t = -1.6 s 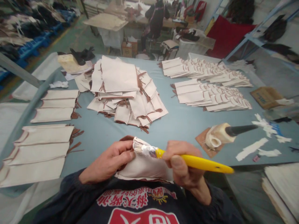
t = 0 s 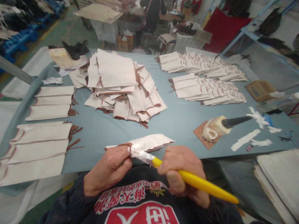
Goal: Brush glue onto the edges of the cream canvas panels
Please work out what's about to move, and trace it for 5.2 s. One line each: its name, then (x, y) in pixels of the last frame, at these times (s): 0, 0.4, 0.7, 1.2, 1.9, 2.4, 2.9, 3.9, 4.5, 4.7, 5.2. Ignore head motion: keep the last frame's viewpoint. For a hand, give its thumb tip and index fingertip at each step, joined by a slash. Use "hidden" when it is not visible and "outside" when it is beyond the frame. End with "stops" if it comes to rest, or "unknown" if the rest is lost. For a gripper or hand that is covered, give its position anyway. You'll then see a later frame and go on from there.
yellow-handled glue brush: (180, 173) (151, 135) (161, 130) (158, 156) (173, 121) (166, 186) (161, 188) (161, 151) (168, 148) (154, 154) (161, 140)
cream canvas panel with brown trim: (143, 146) (145, 156) (142, 158) (138, 155) (144, 142) (126, 152) (127, 149) (135, 163) (135, 159) (128, 157) (126, 146)
left hand: (130, 155)/(131, 166) (130, 159)/(132, 166) (129, 154)/(137, 148) (135, 149)/(141, 146) (129, 154)/(127, 159) (126, 162)/(126, 172) (124, 162)/(123, 174) (135, 157)/(136, 158) (129, 155)/(133, 155) (129, 154)/(133, 153) (126, 154)/(129, 161)
right hand: (167, 173)/(158, 178) (151, 127)/(147, 139) (165, 126)/(157, 134) (150, 157)/(145, 156) (168, 117)/(161, 118) (156, 181)/(149, 181) (147, 188)/(140, 190) (152, 147)/(146, 149) (162, 144)/(152, 148) (146, 149)/(141, 151) (159, 134)/(150, 141)

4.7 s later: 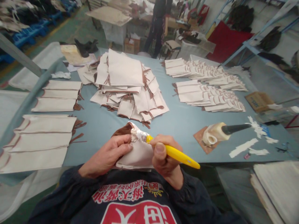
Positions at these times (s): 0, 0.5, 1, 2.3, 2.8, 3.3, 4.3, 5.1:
yellow-handled glue brush: (164, 147) (172, 135) (158, 133) (165, 166) (172, 156) (180, 145) (172, 143) (157, 134)
cream canvas panel with brown trim: (137, 151) (134, 140) (141, 146) (140, 144) (139, 145) (153, 159) (148, 156) (144, 155)
left hand: (139, 146)/(141, 148) (134, 148)/(136, 155) (141, 140)/(148, 139) (136, 151)/(139, 158) (135, 151)/(137, 157) (144, 143)/(141, 144) (143, 146)/(148, 143) (142, 145)/(147, 141)
right hand: (157, 143)/(151, 144) (170, 129)/(160, 136) (156, 133)/(151, 129) (159, 158)/(153, 162) unknown

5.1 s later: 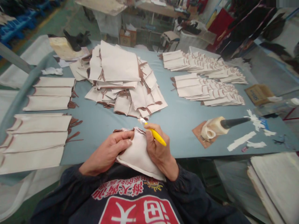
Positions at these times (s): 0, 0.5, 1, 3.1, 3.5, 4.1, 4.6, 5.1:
yellow-handled glue brush: (153, 131) (161, 124) (169, 175) (164, 131) (155, 126) (179, 129) (176, 138) (162, 141)
cream canvas panel with brown trim: (139, 154) (145, 145) (145, 144) (148, 155) (147, 153) (143, 151) (143, 152) (149, 168)
left hand: (137, 143)/(143, 138) (138, 158)/(142, 164) (136, 153)/(137, 162) (137, 144)/(143, 142) (138, 143)/(143, 139) (130, 144)/(135, 140) (132, 156)/(139, 158) (130, 165)/(137, 163)
right hand: (149, 132)/(144, 130) (163, 124)/(159, 123) (159, 165)/(152, 168) (158, 133)/(152, 140) (149, 125)/(146, 131) (166, 127)/(160, 129) (169, 135)/(162, 142) (161, 131)/(156, 140)

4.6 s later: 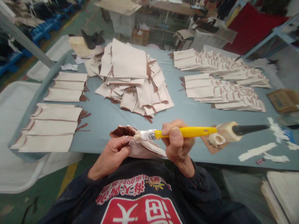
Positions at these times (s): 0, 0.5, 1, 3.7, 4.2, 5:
yellow-handled glue brush: (174, 133) (160, 136) (185, 121) hidden (119, 123) (117, 125)
cream canvas panel with brown trim: (142, 146) (146, 162) (123, 132) (50, 147) (57, 144) (60, 132)
left hand: (131, 148)/(137, 151) (128, 157)/(135, 157) (104, 129)/(107, 121) (35, 138)/(44, 129) (47, 123)/(53, 124) (52, 116)/(56, 117)
right hand: (167, 130)/(160, 137) (160, 125)/(154, 134) (188, 115)/(181, 121) unknown

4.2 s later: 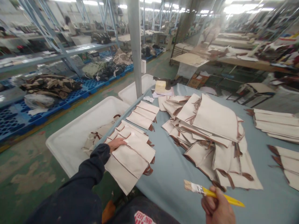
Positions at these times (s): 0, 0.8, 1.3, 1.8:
yellow-handled glue brush: (213, 194) (216, 199) (210, 192) (205, 187)
cream canvas panel with brown trim: (127, 163) (131, 151) (136, 155) (134, 155)
left hand: (129, 140)/(130, 141) (133, 134)/(133, 135) (133, 136)/(130, 132) (133, 149)/(133, 141)

